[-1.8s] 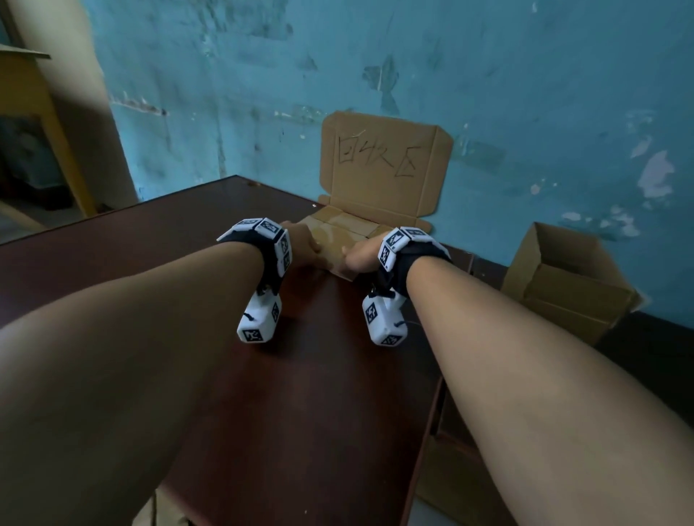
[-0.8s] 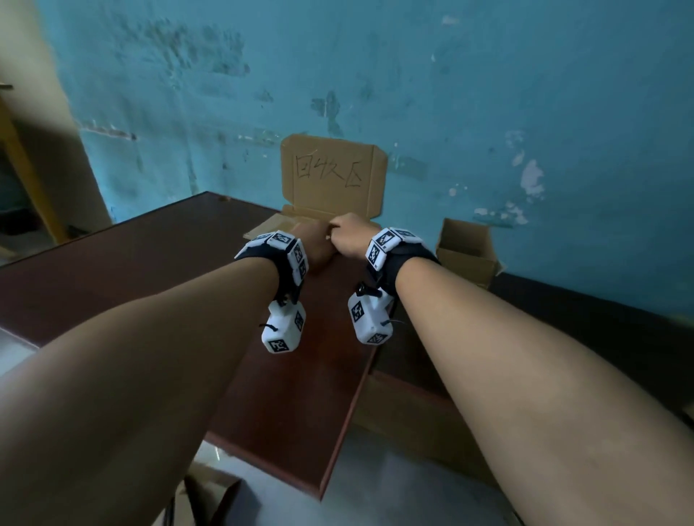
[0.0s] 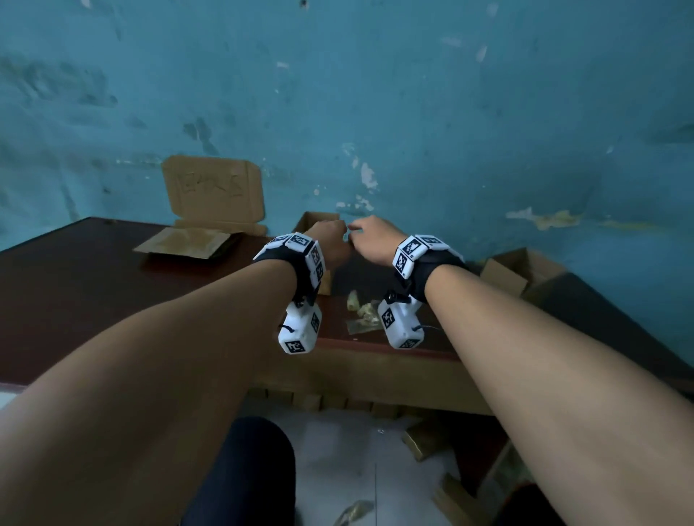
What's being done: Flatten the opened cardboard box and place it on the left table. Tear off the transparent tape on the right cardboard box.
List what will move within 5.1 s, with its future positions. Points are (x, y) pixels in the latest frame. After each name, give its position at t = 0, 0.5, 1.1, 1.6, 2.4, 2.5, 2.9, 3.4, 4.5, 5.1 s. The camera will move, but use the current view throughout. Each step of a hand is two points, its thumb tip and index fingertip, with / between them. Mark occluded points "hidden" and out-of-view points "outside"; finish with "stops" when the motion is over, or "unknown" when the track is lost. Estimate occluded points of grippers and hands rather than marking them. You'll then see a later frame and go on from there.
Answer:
open cardboard box with clear tape: (523, 274) (523, 274) (509, 285) (454, 269) (447, 265) (436, 259) (434, 253) (435, 253) (431, 258) (429, 259)
left hand: (343, 240)/(342, 239) (474, 285)/(441, 267) (515, 302)/(468, 282) (460, 266)/(442, 278) (422, 266)/(427, 282) (423, 263)/(417, 277) (426, 254)/(407, 248) (427, 262)/(417, 251) (418, 266)/(420, 252) (424, 263)/(416, 247)
right hand: (352, 232)/(351, 242) (469, 260)/(473, 240) (512, 273)/(569, 266) (493, 263)/(513, 254) (482, 266)/(498, 253) (480, 268)/(486, 259) (459, 265)/(465, 269) (444, 279)/(461, 261) (439, 282)/(443, 269) (439, 282)/(443, 269)

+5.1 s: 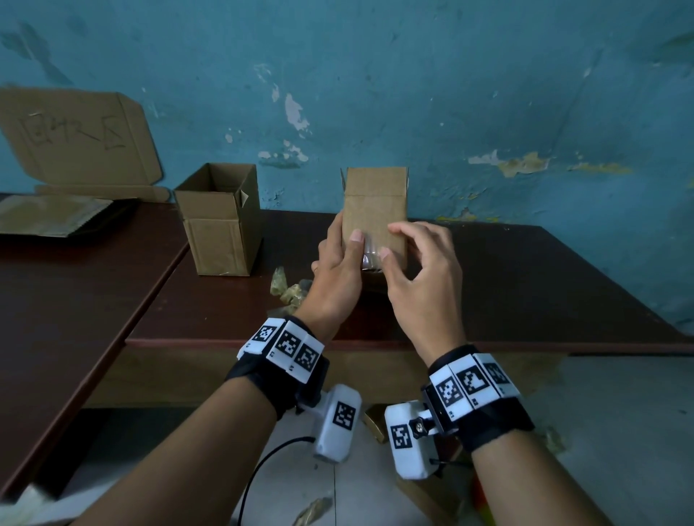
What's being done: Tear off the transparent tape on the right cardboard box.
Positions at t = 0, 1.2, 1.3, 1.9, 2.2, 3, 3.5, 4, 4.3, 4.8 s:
open cardboard box with clear tape: (375, 219) (379, 220) (379, 220) (365, 221) (367, 217) (382, 231) stops
left hand: (363, 225)/(355, 204) (362, 233)/(349, 209) (362, 233)/(349, 208) (369, 227)/(343, 222) (364, 233)/(346, 229) (390, 242)/(357, 226) (383, 240)/(355, 225) (384, 246)/(356, 224) (386, 246)/(357, 225) (388, 240)/(355, 225)
right hand: (387, 251)/(391, 232) (395, 254)/(396, 239) (394, 252)/(395, 236) (387, 267)/(377, 254) (392, 247)/(403, 218) (412, 234)/(413, 229) (398, 229)/(411, 204) stops

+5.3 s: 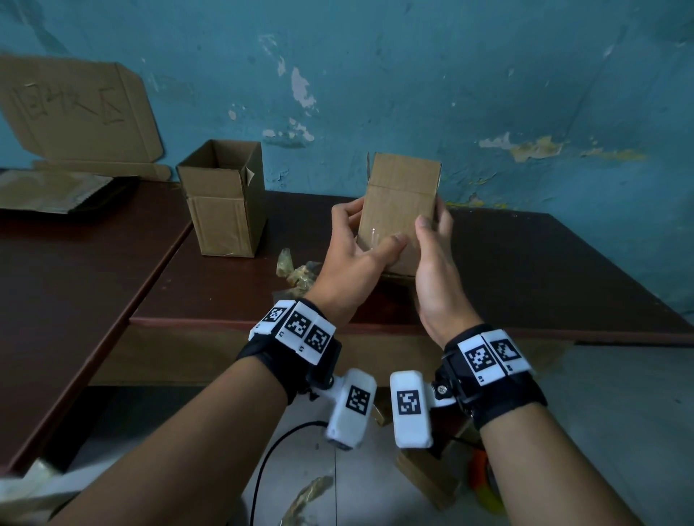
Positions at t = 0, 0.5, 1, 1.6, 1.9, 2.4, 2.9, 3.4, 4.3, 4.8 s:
left hand: (401, 233)/(369, 205) (400, 230)/(370, 208) (390, 237)/(372, 209) (380, 218)/(370, 210) (385, 227)/(373, 209) (370, 230)/(367, 214) (371, 231)/(366, 215) (378, 243)/(368, 215) (385, 222)/(374, 208) (393, 246)/(374, 207)
right hand: (423, 215)/(431, 192) (423, 213)/(432, 189) (420, 212)/(431, 189) (401, 244)/(426, 191) (407, 229)/(428, 193) (398, 228)/(426, 181) (397, 230)/(424, 183) (396, 233)/(424, 184) (406, 224)/(430, 187) (407, 225)/(433, 187)

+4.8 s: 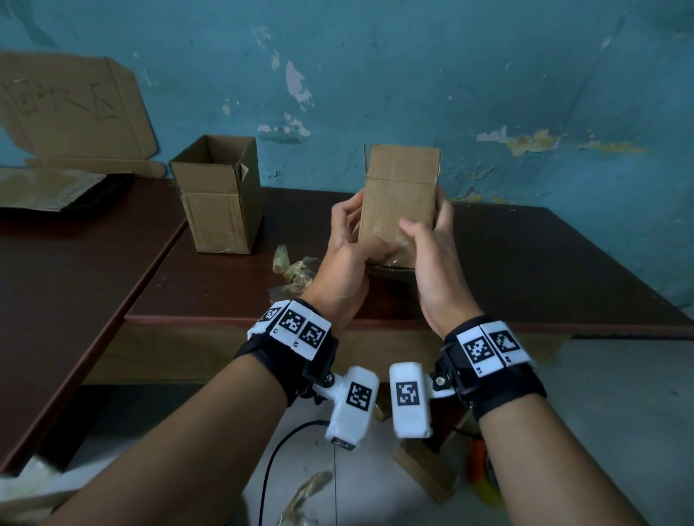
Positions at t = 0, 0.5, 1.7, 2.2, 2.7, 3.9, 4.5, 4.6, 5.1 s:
left hand: (389, 240)/(370, 201) (386, 226)/(367, 202) (380, 236)/(371, 208) (381, 250)/(367, 205) (380, 238)/(367, 207) (383, 237)/(364, 208) (378, 242)/(359, 203) (381, 242)/(359, 203) (381, 235)/(357, 205)
right hand: (403, 219)/(430, 181) (403, 220)/(430, 183) (400, 228)/(427, 188) (399, 228)/(425, 186) (400, 230)/(425, 183) (399, 243)/(420, 187) (396, 232)/(420, 184) (397, 234)/(421, 185) (395, 247)/(419, 186)

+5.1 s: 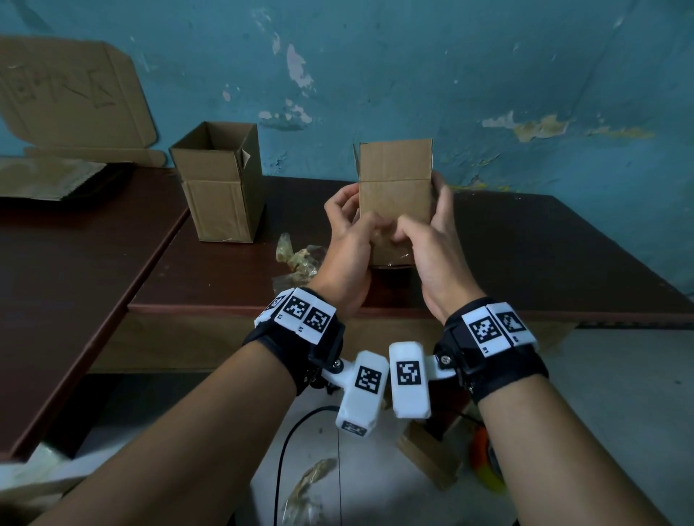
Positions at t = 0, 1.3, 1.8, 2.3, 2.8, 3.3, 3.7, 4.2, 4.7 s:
left hand: (386, 221)/(361, 192) (380, 239)/(360, 192) (396, 226)/(372, 189) (379, 207)/(368, 191) (389, 223)/(369, 190) (388, 219)/(370, 195) (391, 227)/(371, 192) (374, 216)/(368, 198) (387, 229)/(370, 194)
right hand: (400, 235)/(424, 171) (409, 216)/(418, 169) (400, 205)/(427, 171) (393, 224)/(422, 169) (394, 216)/(425, 172) (392, 205)/(426, 168) (394, 222)/(426, 172) (386, 223)/(423, 172) (392, 209)/(427, 173)

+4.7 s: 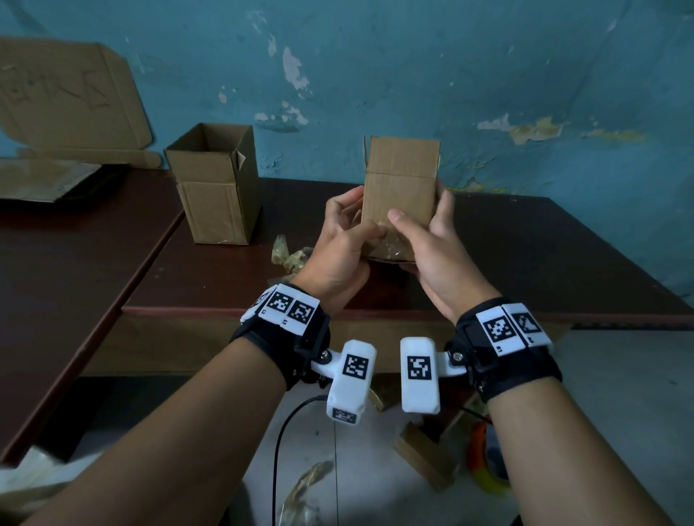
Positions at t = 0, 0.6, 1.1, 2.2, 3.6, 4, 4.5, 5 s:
left hand: (382, 232)/(366, 197) (384, 231)/(366, 197) (390, 227)/(369, 199) (375, 204)/(367, 199) (382, 218)/(367, 196) (379, 209)/(367, 194) (383, 223)/(367, 194) (370, 210)/(365, 195)
right hand: (388, 211)/(423, 175) (402, 223)/(424, 178) (403, 226)/(422, 178) (390, 205)/(420, 175) (385, 216)/(421, 175) (386, 208)/(421, 173) (385, 220)/(421, 172) (377, 220)/(417, 169)

